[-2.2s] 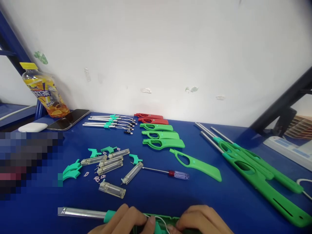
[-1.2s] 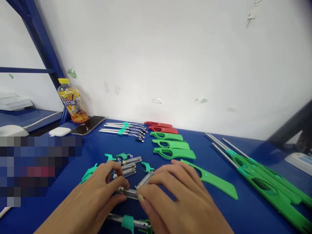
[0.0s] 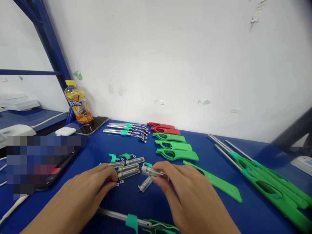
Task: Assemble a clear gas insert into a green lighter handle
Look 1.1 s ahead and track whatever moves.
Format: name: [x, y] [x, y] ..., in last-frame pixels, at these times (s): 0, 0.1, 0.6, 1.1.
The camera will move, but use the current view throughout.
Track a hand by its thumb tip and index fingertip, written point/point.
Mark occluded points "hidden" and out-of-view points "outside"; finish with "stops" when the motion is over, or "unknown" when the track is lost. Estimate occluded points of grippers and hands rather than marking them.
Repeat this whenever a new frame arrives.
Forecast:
clear gas insert: [154, 172] [154, 172] [144, 180] [139, 184]
left hand: [116, 180]/[115, 188] [115, 178]/[115, 186] [122, 173]/[118, 174] [121, 175]/[117, 174]
right hand: [157, 175]/[151, 173] [157, 175]/[151, 173] [152, 184]/[144, 184] [143, 192]/[137, 189]

